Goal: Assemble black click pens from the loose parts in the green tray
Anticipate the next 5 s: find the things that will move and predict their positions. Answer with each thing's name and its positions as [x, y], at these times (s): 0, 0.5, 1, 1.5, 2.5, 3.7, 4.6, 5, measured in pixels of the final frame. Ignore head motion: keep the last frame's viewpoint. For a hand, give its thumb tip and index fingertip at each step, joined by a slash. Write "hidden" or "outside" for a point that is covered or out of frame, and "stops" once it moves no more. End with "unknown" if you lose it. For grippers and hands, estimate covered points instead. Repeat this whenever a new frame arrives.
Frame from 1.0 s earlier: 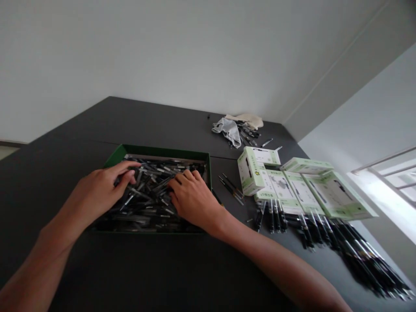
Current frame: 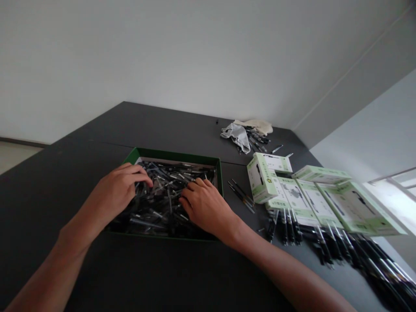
left hand: [133, 183]/[151, 188] [127, 175]/[138, 177] [133, 184]/[142, 187] [139, 190]/[142, 196] [142, 189]/[154, 184] [141, 190]/[157, 188] [137, 171]/[146, 172] [140, 187]/[152, 187]
right hand: [180, 199]/[184, 201] [177, 205]/[177, 202] [179, 222]/[163, 234] [178, 221]/[166, 225] [180, 204]/[179, 205] [180, 201]/[177, 194] [177, 206]/[175, 200] [177, 207]/[174, 201]

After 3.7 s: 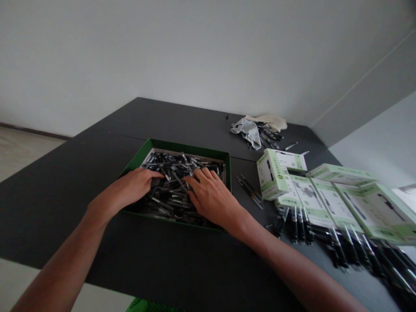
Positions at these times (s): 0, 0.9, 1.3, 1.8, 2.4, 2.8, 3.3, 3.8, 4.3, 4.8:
pile of loose pen parts: [176, 185] [175, 186] [175, 187] [176, 187] [181, 183] [181, 184] [180, 184] [173, 183] [179, 199] [178, 200]
left hand: [153, 179]/[167, 178] [150, 160]/[158, 163] [152, 176]/[163, 177] [156, 175]/[167, 172] [169, 175]/[168, 175] [164, 175]/[166, 178] [174, 174]/[170, 175] [156, 151]/[156, 152] [150, 161]/[152, 166] [134, 152]/[133, 166]
right hand: [189, 191]/[186, 184] [186, 195]/[184, 190] [186, 196]/[183, 191] [187, 196]/[183, 190] [186, 197]/[184, 191] [187, 197]/[187, 191] [187, 197]/[189, 189] [186, 195]/[182, 188] [162, 184]/[156, 184] [185, 189]/[177, 194]

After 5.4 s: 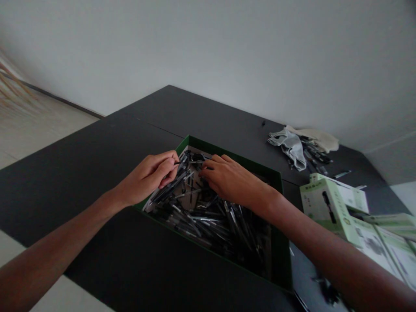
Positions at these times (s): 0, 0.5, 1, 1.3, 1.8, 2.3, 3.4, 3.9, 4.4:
pile of loose pen parts: [209, 212] [210, 209] [209, 207] [220, 210] stops
handful of small black pen clickers: [176, 163] [175, 163] [176, 161] [175, 167] [191, 163] [201, 165] [181, 149] [236, 190] [314, 272]
left hand: [177, 159]/[171, 175] [177, 159]/[170, 177] [179, 161]/[174, 175] [190, 169]/[190, 168] [221, 172]/[210, 170] [226, 170]/[222, 160] [195, 150]/[196, 142] [262, 203]/[255, 190] outside/[318, 247]
right hand: [206, 178]/[204, 180] [201, 163]/[202, 169] [198, 161]/[198, 164] [208, 157]/[205, 157] [229, 164]/[225, 165] [222, 164]/[212, 165] [212, 161]/[207, 157] [281, 220]/[266, 214] [341, 298]/[321, 290]

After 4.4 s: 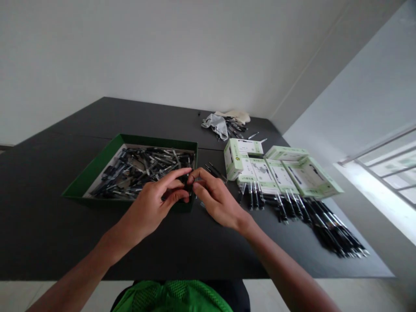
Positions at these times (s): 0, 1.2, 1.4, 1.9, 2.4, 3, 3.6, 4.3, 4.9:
handful of small black pen clickers: [182, 180] [206, 212] [202, 206] [198, 198] [182, 184] [175, 206] [178, 211] [185, 214] [170, 227]
clear pen barrel with black grip: hidden [288, 204] [296, 197] [215, 211] [196, 213] [216, 202] [225, 202] [199, 227] [208, 219]
left hand: [192, 188]/[192, 170] [216, 215]/[217, 218] [213, 207]/[214, 214] [206, 205]/[208, 212] [188, 186]/[191, 197] [202, 198]/[206, 198] [209, 200]/[215, 199] [184, 220]/[180, 234] [164, 245]/[186, 238]
right hand: [195, 186]/[188, 188] [281, 199]/[282, 201] [281, 190]/[278, 189] [186, 213]/[195, 222] [182, 208]/[193, 214] [197, 199]/[195, 188] [213, 205]/[213, 199] [214, 213]/[203, 211] [209, 219]/[207, 216]

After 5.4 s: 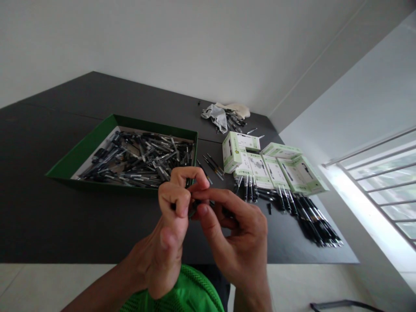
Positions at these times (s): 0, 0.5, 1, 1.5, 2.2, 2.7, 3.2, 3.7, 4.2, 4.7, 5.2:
handful of small black pen clickers: [175, 206] [166, 201] [183, 183] [188, 186] hidden hidden hidden hidden [208, 184] [174, 190] [177, 189]
clear pen barrel with black grip: [208, 206] [214, 204] [191, 205] [208, 200] [271, 202] [269, 205] stops
clear pen barrel with black grip: hidden hidden hidden hidden hidden hidden hidden [287, 203] [242, 188] [232, 185] [227, 167]
left hand: [162, 220]/[188, 219] [154, 216]/[176, 217] [159, 188]/[181, 203] [180, 188]/[196, 200] [229, 210]/[234, 223] [235, 217]/[244, 221] [238, 244]/[243, 244] [241, 236]/[241, 246] [235, 197]/[210, 199] [193, 182]/[177, 191] [200, 191]/[181, 199]
right hand: [195, 207]/[187, 202] [207, 205]/[204, 208] [189, 216]/[189, 211] [209, 206]/[204, 203] [266, 193]/[263, 195] [277, 193]/[275, 196] [294, 200]/[290, 195] [280, 199]/[282, 201] [243, 193]/[238, 191] [238, 184]/[225, 176] [220, 167]/[212, 164]

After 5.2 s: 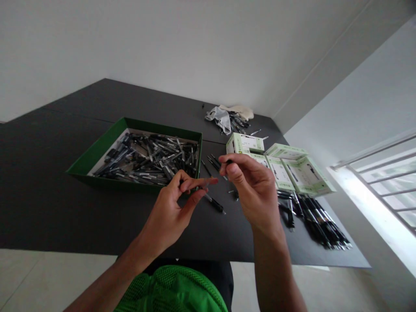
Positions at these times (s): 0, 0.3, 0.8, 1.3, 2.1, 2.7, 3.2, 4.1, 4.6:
handful of small black pen clickers: [183, 185] [188, 185] [193, 185] [196, 185] hidden hidden hidden hidden hidden
clear pen barrel with black grip: [230, 164] [218, 171] [218, 184] [215, 192] [285, 216] hidden hidden hidden hidden
clear pen barrel with black grip: hidden hidden hidden hidden hidden [283, 194] [280, 194] [275, 200] [246, 179]
left hand: [205, 187]/[188, 194] [208, 188]/[193, 194] [214, 187]/[194, 195] [221, 186]/[195, 189] [215, 179]/[221, 202] [236, 194]/[236, 212] [232, 193]/[231, 211] [237, 201]/[231, 219] [231, 195]/[229, 188]
right hand: [224, 163]/[217, 161] [219, 169]/[209, 163] [224, 183]/[208, 165] [214, 200]/[214, 198] [283, 200]/[283, 202] [274, 195]/[274, 198] [272, 196]/[272, 199] [273, 203]/[269, 201] [245, 179]/[243, 182]

